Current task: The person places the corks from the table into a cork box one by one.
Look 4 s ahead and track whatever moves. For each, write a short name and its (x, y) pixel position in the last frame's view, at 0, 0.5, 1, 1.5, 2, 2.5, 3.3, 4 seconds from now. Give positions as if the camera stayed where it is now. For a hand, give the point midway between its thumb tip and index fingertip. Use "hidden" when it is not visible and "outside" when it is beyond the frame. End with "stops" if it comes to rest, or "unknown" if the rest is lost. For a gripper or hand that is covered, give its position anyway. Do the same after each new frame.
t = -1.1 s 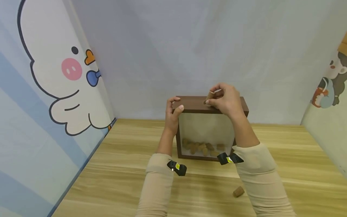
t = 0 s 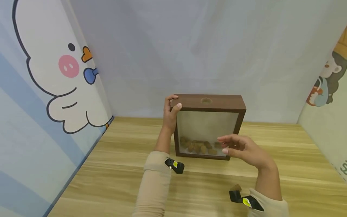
brown cork: (236, 189) (236, 189) (235, 189) (235, 188) (218, 161) (211, 141) (211, 96) hidden
right hand: (217, 143) (224, 166) (229, 181) (230, 183) (213, 158) (206, 137) (207, 95) (210, 101)

